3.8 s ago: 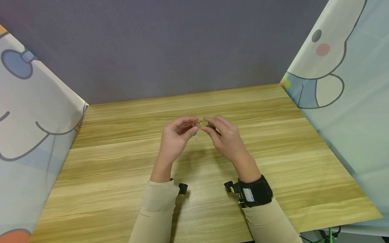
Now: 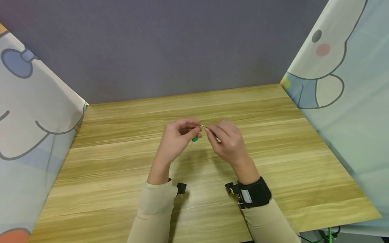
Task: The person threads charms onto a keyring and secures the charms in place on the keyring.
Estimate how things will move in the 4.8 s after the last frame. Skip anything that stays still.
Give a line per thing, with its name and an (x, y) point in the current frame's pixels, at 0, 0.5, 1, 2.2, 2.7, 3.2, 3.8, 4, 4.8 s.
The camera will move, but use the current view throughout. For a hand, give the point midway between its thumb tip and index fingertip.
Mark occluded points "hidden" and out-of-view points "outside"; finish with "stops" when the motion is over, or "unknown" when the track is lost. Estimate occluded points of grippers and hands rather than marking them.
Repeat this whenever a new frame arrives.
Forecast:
green and white charm with ring: (195, 138) (197, 140) (199, 140) (201, 136) (198, 137) (202, 130) hidden hidden (201, 126)

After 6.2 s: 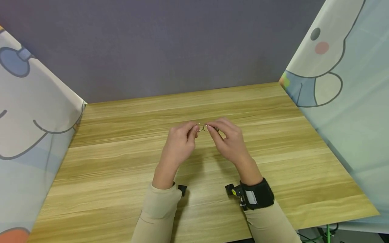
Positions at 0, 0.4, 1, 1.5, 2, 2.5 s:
green and white charm with ring: (200, 129) (200, 130) (193, 136) stops

